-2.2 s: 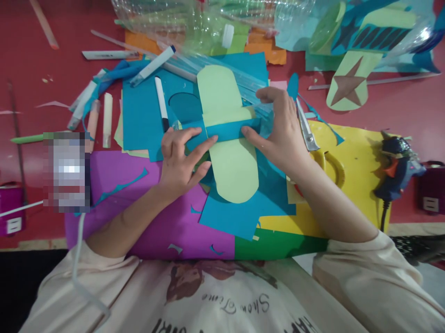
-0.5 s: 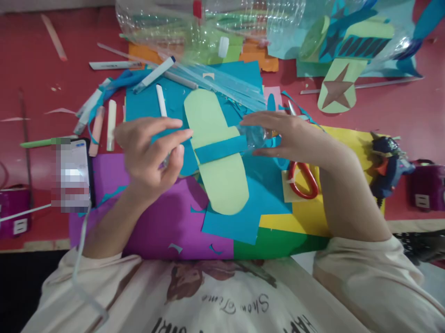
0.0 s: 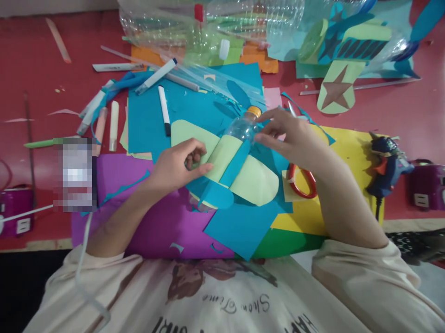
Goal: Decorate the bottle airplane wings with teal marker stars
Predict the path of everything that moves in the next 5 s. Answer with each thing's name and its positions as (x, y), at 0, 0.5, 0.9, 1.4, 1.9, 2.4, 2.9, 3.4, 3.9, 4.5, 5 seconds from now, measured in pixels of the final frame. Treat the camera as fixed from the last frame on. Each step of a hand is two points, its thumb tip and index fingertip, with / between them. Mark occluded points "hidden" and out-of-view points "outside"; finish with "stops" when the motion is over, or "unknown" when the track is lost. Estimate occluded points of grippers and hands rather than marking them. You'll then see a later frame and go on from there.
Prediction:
bottle airplane with green paper wings: (229, 159) (226, 168) stops
red and yellow scissors: (304, 166) (304, 166) (304, 166) (304, 166) (304, 166) (304, 166) (304, 166) (304, 166) (304, 166) (306, 151) (305, 150)
left hand: (215, 163)/(205, 157) (219, 173)/(211, 159) (221, 179)/(228, 150) (219, 183)/(230, 154) (227, 162)/(228, 139) (220, 150)/(226, 139) (219, 147)/(226, 139) (221, 163)/(230, 160) (225, 154)/(231, 151) (225, 159)/(238, 151) (225, 168)/(237, 155)
right hand: (251, 138)/(246, 117) (226, 164)/(231, 127) (223, 163)/(228, 127) (229, 160)/(231, 125) (241, 195)/(220, 179) (237, 200)/(222, 178) (241, 199)/(222, 176) (242, 197)/(227, 173) (295, 155)/(296, 134) (298, 170)/(312, 151) (298, 169)/(311, 152)

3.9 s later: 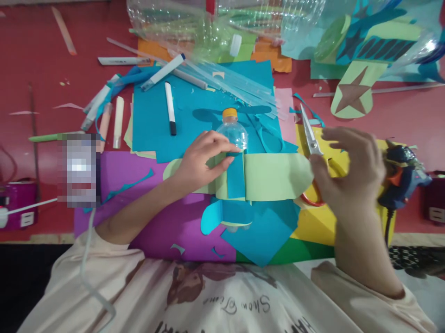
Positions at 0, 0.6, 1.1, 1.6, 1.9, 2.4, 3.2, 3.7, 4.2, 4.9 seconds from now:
red and yellow scissors: (315, 153) (315, 155) (314, 155) (314, 155) (320, 157) (318, 160) (315, 166) stops
left hand: (232, 157)/(239, 153) (232, 161)/(245, 154) (231, 172)/(244, 158) (232, 175)/(243, 158) (236, 168)/(244, 152) (232, 151)/(234, 153) (227, 150)/(227, 154) stops
right hand: (306, 162)/(309, 139) (306, 175)/(321, 156) (306, 174)/(320, 156) (304, 172)/(320, 154) (311, 171)/(320, 162) unknown

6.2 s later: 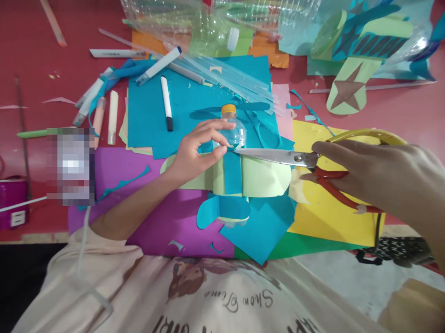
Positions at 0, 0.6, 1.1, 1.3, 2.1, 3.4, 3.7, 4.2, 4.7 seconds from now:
red and yellow scissors: (309, 160) (310, 163) (307, 162) (307, 163) (309, 166) (303, 165) (298, 164) (298, 164) (336, 148)
left hand: (226, 146)/(226, 152) (227, 147)/(227, 151) (228, 148)/(227, 152) (227, 148)/(227, 152) (227, 148)/(227, 152) (228, 147)/(225, 150) (229, 148)/(225, 151) (227, 145)/(223, 149) (206, 172)/(219, 144)
right hand: (316, 167)/(315, 150) (310, 179)/(308, 154) (312, 171)/(312, 155) (316, 168)/(316, 153) (313, 182)/(313, 161) (307, 181)/(307, 162) (295, 182)/(300, 161) (294, 175)/(303, 159) (328, 168)/(338, 151)

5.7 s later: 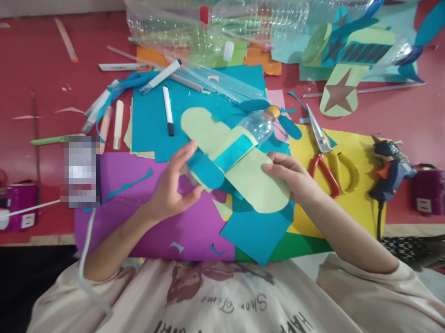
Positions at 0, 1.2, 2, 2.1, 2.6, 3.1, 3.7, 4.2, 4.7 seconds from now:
bottle airplane with green paper wings: (233, 153) (238, 114) (233, 112) (233, 118) stops
white marker with dark blue end: (161, 77) (146, 58) (221, 163) (219, 160) (217, 144) (211, 130) (230, 171) (253, 159) (261, 152)
cut teal paper sheet: (261, 227) (261, 227) (261, 227) (261, 227) (270, 213) (270, 182) (290, 170) stops
left hand: (204, 187)/(195, 149) (168, 108)/(166, 101) (211, 167)/(217, 164) (209, 166)/(211, 165) (205, 160)/(204, 159) (195, 151)/(198, 144) (222, 176)/(224, 176) (167, 138)/(176, 140) (210, 186)/(213, 185)
right hand: (259, 166)/(264, 173) (270, 134)/(267, 146) (258, 123)/(244, 107) (285, 128)/(270, 117) (282, 170)/(273, 177) (275, 145)/(265, 145) (231, 170)/(221, 168) (254, 151)/(244, 159) (257, 143)/(250, 151)

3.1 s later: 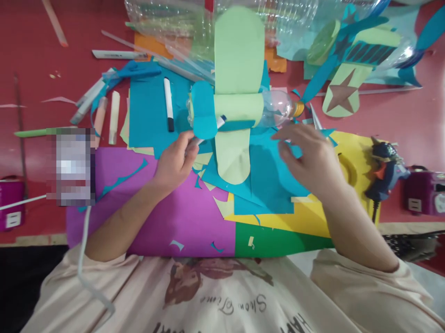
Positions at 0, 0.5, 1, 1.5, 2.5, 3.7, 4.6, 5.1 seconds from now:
white marker with dark blue end: (217, 126) (235, 169) (259, 157) (267, 150) (244, 155) (248, 154) (266, 148) (274, 145)
cut teal paper sheet: (273, 180) (293, 169) stops
left hand: (198, 147)/(200, 140) (223, 174)/(225, 174) (168, 133)/(176, 136) (212, 184)/(215, 183) (232, 199)/(242, 183) stops
right hand: (279, 143)/(269, 143) (235, 168)/(224, 166) (259, 149)/(248, 157) (263, 140)/(254, 149) (231, 157)/(231, 157) (236, 155)/(235, 157) (255, 151)/(258, 154) (261, 147)/(266, 153)

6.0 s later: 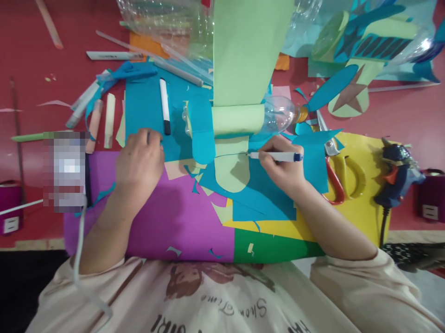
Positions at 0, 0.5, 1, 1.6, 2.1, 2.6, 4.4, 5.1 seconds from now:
white marker with dark blue end: (275, 156) (258, 162) (261, 155) (251, 166) (240, 185) (153, 112) (147, 100) (147, 100)
translucent marker cap: hidden hidden hidden (205, 181) (211, 191) (130, 141) hidden (136, 117)
white marker with brown end: hidden hidden hidden hidden hidden hidden (191, 139) (250, 191)
left hand: (158, 146)/(164, 142) (197, 162)/(191, 169) (214, 208)/(211, 204) (218, 180)/(212, 179) (214, 196)/(217, 188) (132, 150)/(127, 136) (186, 155)/(169, 160) (226, 198)/(230, 192)
right hand: (262, 155)/(264, 161) (244, 161)/(243, 162) (249, 153)/(247, 155) (241, 170)/(240, 170) (234, 190)/(231, 186) (253, 176)/(240, 171) (227, 189)/(216, 177) (228, 195)/(220, 187)

